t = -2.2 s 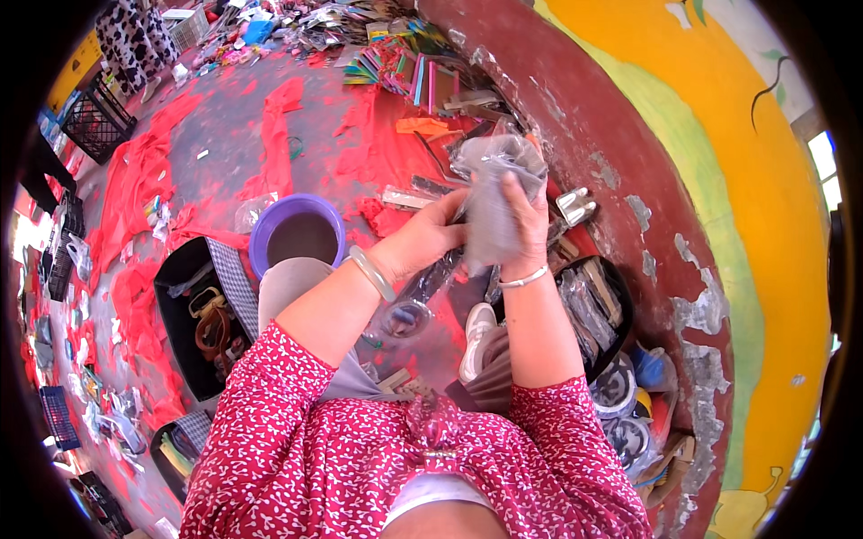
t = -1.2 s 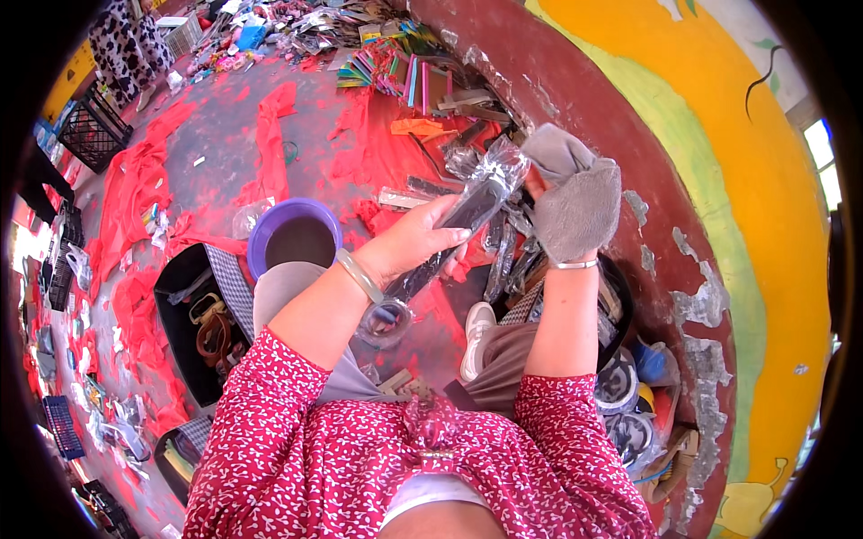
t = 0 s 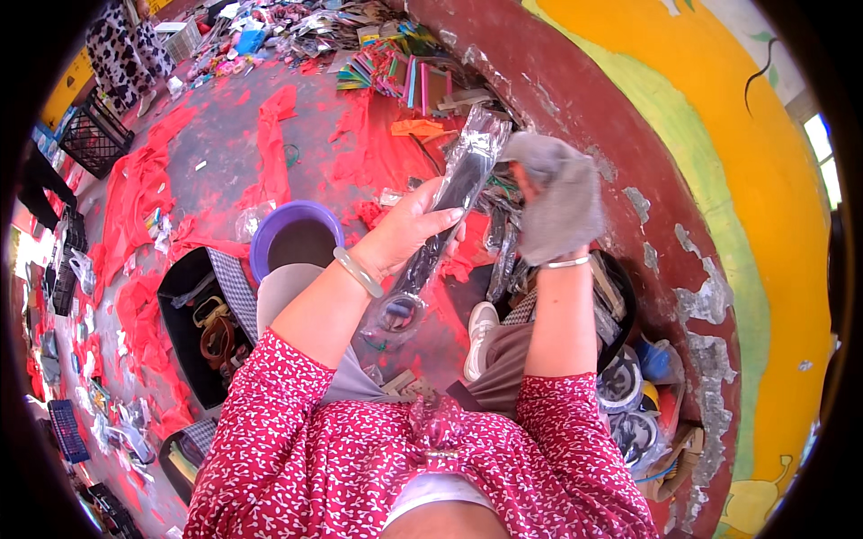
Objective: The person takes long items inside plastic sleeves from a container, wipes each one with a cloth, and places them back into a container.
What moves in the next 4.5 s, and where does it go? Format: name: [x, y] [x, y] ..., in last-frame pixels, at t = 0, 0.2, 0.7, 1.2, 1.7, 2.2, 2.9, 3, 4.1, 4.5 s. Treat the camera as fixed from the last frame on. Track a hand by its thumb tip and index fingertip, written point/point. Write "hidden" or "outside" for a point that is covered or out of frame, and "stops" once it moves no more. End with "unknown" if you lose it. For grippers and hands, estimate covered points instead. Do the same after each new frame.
gray cloth: [557, 195] [493, 203] [509, 209] [519, 199] [447, 191] [525, 193] [533, 189] [541, 189] [537, 185] [522, 196]
black belt with ring buckle in plastic sleeve: [442, 222] [448, 243] [457, 247] [455, 243] [426, 245] [433, 193] [484, 224] [490, 223] [502, 189] [497, 212]
left hand: [462, 210]/[465, 198] [476, 228]/[483, 209] [482, 247]/[492, 225] [477, 243]/[487, 229] [453, 212]/[460, 191] [442, 190]/[446, 179] [474, 239]/[484, 225] [475, 243]/[483, 226] [470, 235]/[478, 226] [471, 246]/[481, 233]
right hand: [540, 162]/[554, 151] [508, 170]/[493, 163] [528, 165]/[529, 161] [544, 162]/[541, 157] [455, 214]/[444, 191] [578, 165]/[541, 150] [554, 165]/[533, 154] [565, 165]/[544, 153] [567, 165]/[540, 142] [533, 166]/[523, 165]

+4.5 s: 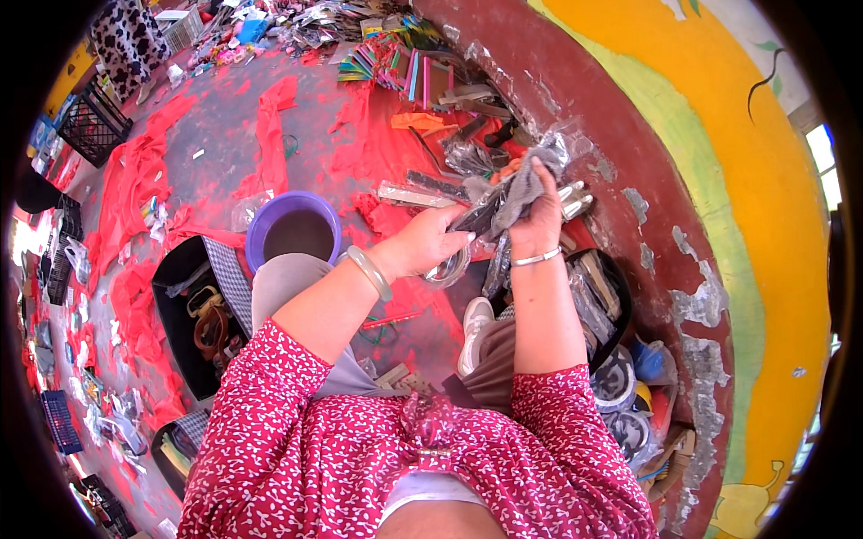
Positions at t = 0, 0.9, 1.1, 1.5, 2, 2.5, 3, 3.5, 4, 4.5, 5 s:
gray cloth: [522, 191] [513, 207] [539, 202] [605, 213] [510, 179] [559, 200] [463, 199] [458, 185] [433, 207] [440, 163] [483, 175]
black belt with ring buckle in plastic sleeve: [496, 206] [503, 209] [505, 211] [486, 189] [454, 142] [468, 159] [478, 155] [457, 142] [495, 102] [454, 110] [494, 207]
left hand: [470, 240]/[479, 228] [472, 250]/[484, 238] [474, 253]/[482, 243] [453, 237]/[462, 229] [429, 177]/[453, 182] [444, 183]/[466, 193] [454, 223]/[466, 207] [443, 193]/[450, 177] [461, 189]/[474, 174] [445, 178]/[455, 168] [480, 239]/[491, 214]
right hand: [534, 161]/[524, 160] [545, 164]/[536, 165] [562, 162]/[553, 161] [630, 186]/[626, 180] [555, 164]/[555, 148] [618, 149]/[614, 128] [540, 149]/[535, 137] [502, 170]/[518, 180] [448, 133]/[453, 130] [518, 141]/[523, 144] [510, 170]/[507, 161]

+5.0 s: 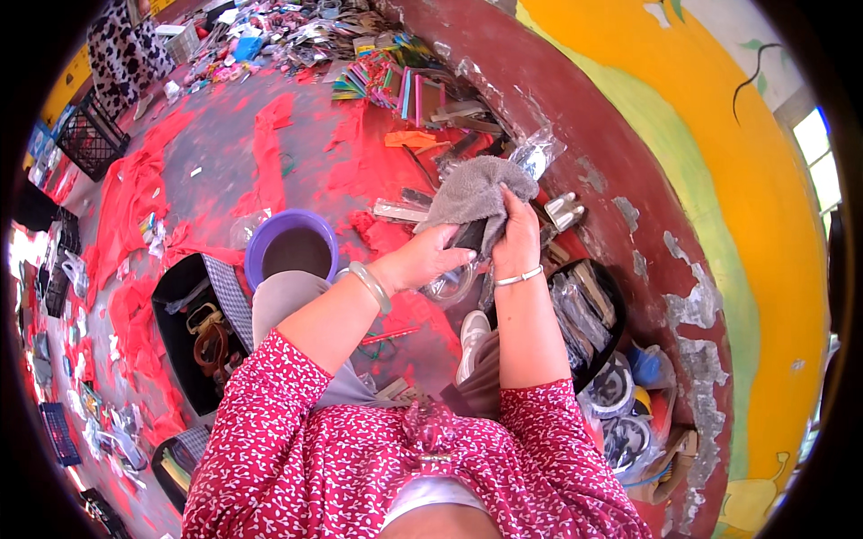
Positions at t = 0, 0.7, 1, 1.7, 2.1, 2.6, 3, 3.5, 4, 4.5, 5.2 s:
gray cloth: [475, 191] [545, 189] [476, 193] [414, 240] [409, 248] [412, 245] [429, 235] [434, 226] [452, 193] [416, 212] [423, 232]
black belt with ring buckle in plastic sleeve: [485, 222] [505, 232] [500, 183] [410, 194] [377, 186] [373, 188] [382, 185] [351, 134] [362, 157] [368, 146] [359, 173]
left hand: [473, 253]/[483, 229] [469, 264]/[475, 253] [459, 238]/[468, 218] [408, 154]/[423, 165] [352, 138]/[366, 145] [333, 147]/[350, 150] [349, 146]/[363, 149] [353, 141]/[383, 153] [369, 152]/[376, 149] [381, 155]/[406, 162] [323, 131]/[335, 131]
right hand: [500, 186]/[497, 177] [571, 176]/[557, 171] [473, 193]/[469, 183] [419, 231]/[407, 232] [427, 253]/[410, 235] [428, 247]/[423, 223] [445, 212]/[437, 208] [478, 205]/[453, 200] [472, 214]/[454, 199] [425, 215]/[432, 207] [432, 228]/[431, 223]

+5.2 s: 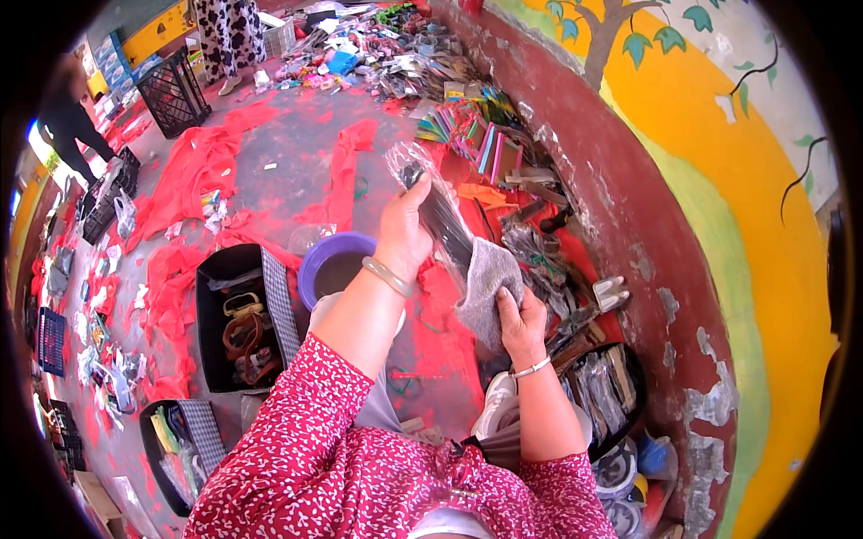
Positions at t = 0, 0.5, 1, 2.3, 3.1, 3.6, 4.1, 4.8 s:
gray cloth: [489, 290] [521, 272] [562, 267] [558, 277] [597, 307] [588, 305] [585, 327] [573, 273]
black belt with ring buckle in plastic sleeve: [446, 222] [499, 207] [465, 206] [536, 301] [539, 321] [524, 324] [529, 333] [488, 252]
left hand: [423, 174]/[432, 177] [498, 237]/[514, 241] [461, 205]/[478, 210] [511, 328]/[534, 298] [498, 339]/[524, 322] [507, 348]/[528, 322] [515, 359]/[522, 344] [493, 241]/[502, 247]
right hand: [500, 288]/[498, 284] [538, 271]/[527, 261] [602, 268]/[579, 244] [589, 272]/[580, 264] [625, 283]/[622, 270] [611, 274]/[605, 270] [630, 282]/[612, 294] [626, 276]/[601, 254]

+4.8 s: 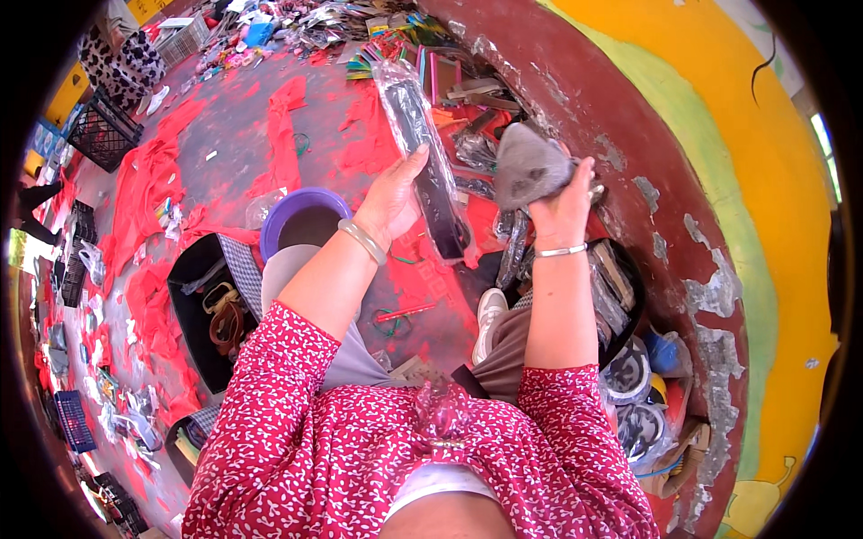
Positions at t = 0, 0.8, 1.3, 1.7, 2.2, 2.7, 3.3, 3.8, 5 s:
gray cloth: [529, 167] [445, 188] [434, 196] [427, 191] [424, 216] [502, 176] [448, 195] [436, 198] [448, 200]
black belt with ring buckle in plastic sleeve: [423, 162] [376, 141] [352, 138] [364, 154] [350, 148] [329, 144] [363, 151] [345, 147] [338, 131]
left hand: [425, 149]/[438, 154] [372, 125]/[388, 125] [330, 127]/[352, 119] [376, 128]/[397, 143] [354, 129]/[368, 127] [313, 126]/[330, 118] [370, 131]/[389, 130] [330, 133]/[349, 126] [346, 116]/[367, 111]
right hand: [590, 160]/[556, 141] [438, 192]/[439, 172] [455, 173]/[449, 155] [441, 197]/[433, 171] [432, 212]/[417, 193] [530, 160]/[515, 140] [470, 177]/[446, 172] [468, 168]/[443, 159] [451, 180]/[441, 168]

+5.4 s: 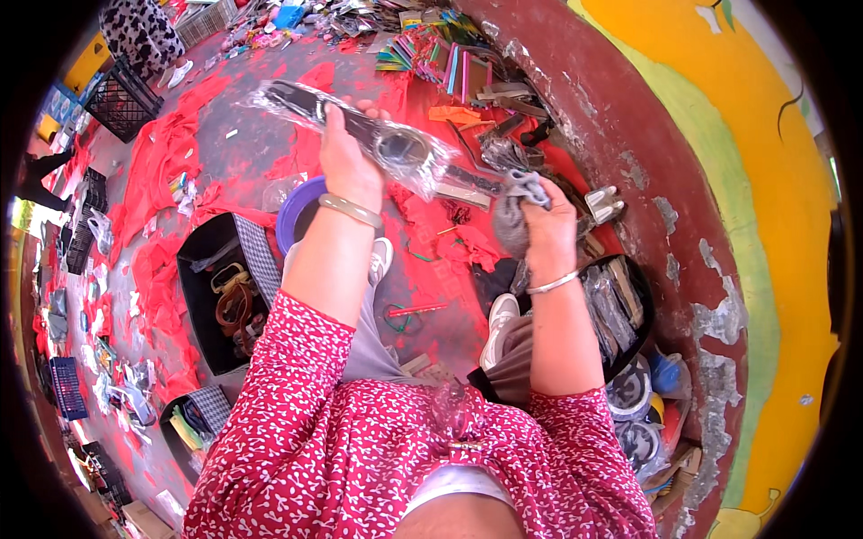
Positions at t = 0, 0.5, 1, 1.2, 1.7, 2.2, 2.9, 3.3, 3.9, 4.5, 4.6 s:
gray cloth: [516, 209] hidden hidden hidden hidden hidden hidden [544, 238] [470, 236] hidden hidden
black belt with ring buckle in plastic sleeve: [353, 129] [452, 122] [632, 161] [620, 261] [601, 310] [606, 306] stops
black belt in plastic sleeve: [573, 239] [573, 239] [573, 239] [573, 239] [573, 239] [573, 239] [573, 239] [567, 230] [492, 201] [498, 186] [500, 183]
left hand: [341, 109]/[361, 103] [461, 147]/[476, 135] [498, 171]/[509, 143] [486, 167]/[501, 158] [499, 181]/[506, 181] [480, 186]/[488, 186] [475, 190]/[479, 188] [476, 206]/[483, 198] [465, 188]/[469, 190] [476, 161]/[496, 166] [489, 180]/[498, 164]
right hand: [520, 203]/[520, 178] [470, 200]/[491, 167] [616, 232]/[626, 222] [632, 311]/[642, 301] [596, 339]/[601, 329] [588, 316]/[592, 308] [535, 263]/[536, 268] [529, 267]/[530, 267] [474, 208]/[474, 209] [496, 246]/[484, 232] [489, 251]/[478, 236]

